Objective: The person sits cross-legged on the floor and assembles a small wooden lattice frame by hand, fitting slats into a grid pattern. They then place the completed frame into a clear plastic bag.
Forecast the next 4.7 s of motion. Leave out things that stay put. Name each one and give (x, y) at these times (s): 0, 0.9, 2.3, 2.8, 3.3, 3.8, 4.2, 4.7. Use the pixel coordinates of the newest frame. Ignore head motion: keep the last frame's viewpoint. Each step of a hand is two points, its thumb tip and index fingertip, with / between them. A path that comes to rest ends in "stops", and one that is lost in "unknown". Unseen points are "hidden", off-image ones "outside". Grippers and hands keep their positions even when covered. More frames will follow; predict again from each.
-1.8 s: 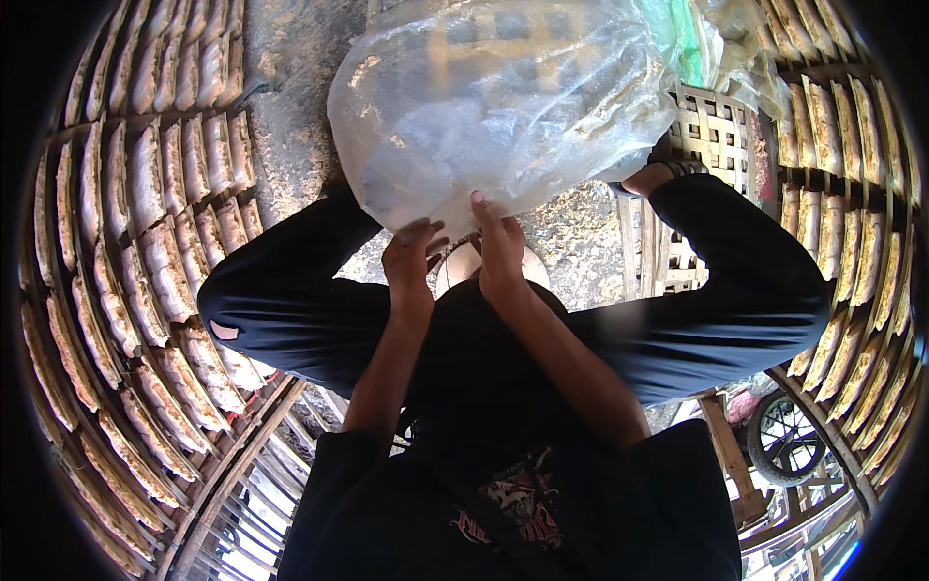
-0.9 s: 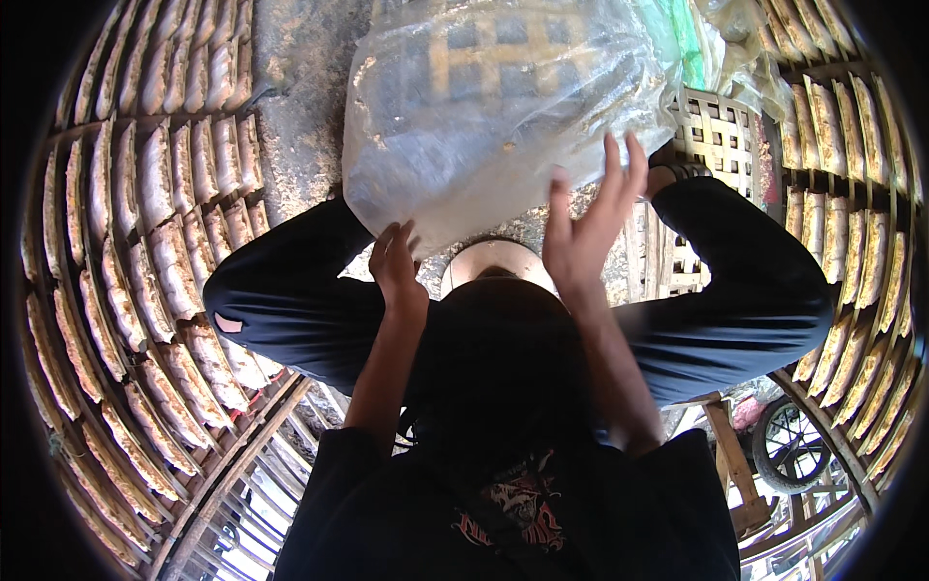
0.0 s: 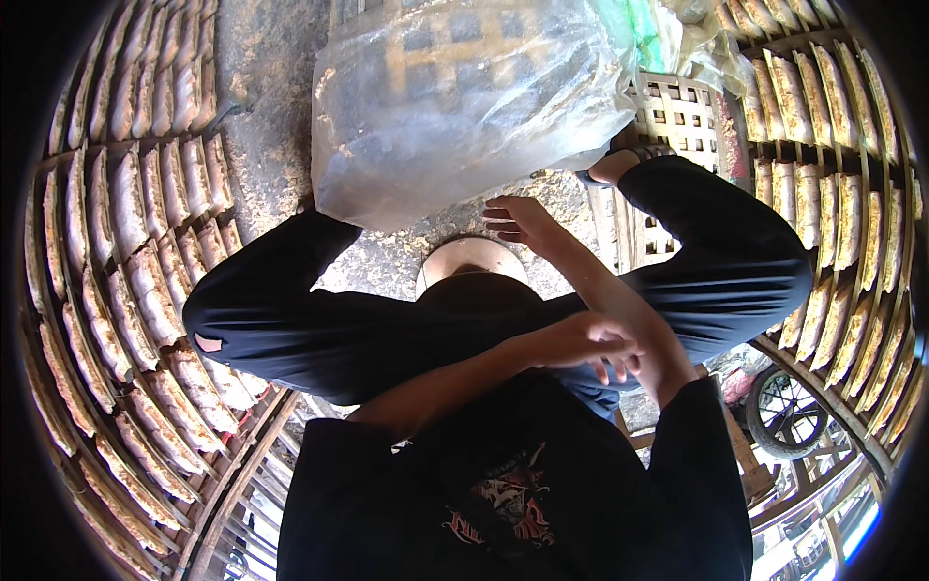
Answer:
left hand: (626, 335)/(633, 346) (462, 199)/(470, 197) (354, 209)/(345, 206) (314, 198)/(311, 194) (224, 165)/(223, 165) (319, 162)/(314, 160) (309, 163)/(306, 163) (312, 165)/(314, 166)
right hand: (493, 198)/(487, 206) (556, 127)/(526, 142) (585, 155)/(566, 153) (531, 142)/(516, 143) (617, 157)/(594, 144) (526, 144)/(508, 155) (565, 164)/(616, 153) (471, 196)/(493, 144)

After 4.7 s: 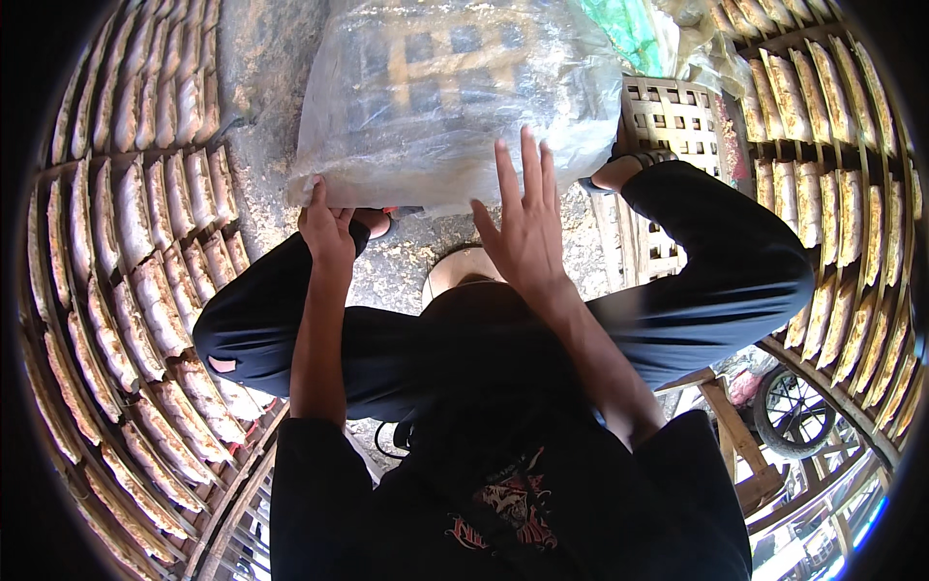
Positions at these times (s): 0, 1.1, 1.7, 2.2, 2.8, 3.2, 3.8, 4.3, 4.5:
clear plastic bag: (457, 105) (448, 112) (450, 143) (450, 142) (446, 153) (454, 156) (447, 155) stops
left hand: (316, 177)/(318, 178) (333, 177)/(321, 171) (414, 233)/(399, 205) (442, 232)/(435, 208) (400, 233)/(401, 212) (386, 222)/(403, 202) (424, 238)/(433, 220) (464, 270)/(465, 250) (472, 277)/(464, 266)
right hand: (475, 206)/(496, 154) (513, 177)/(543, 178) (471, 236)/(469, 218) (493, 212)/(529, 197) (542, 152)/(506, 153) (545, 159)/(517, 148) (509, 192)/(499, 197) (473, 204)/(463, 202) (462, 217)/(453, 221)

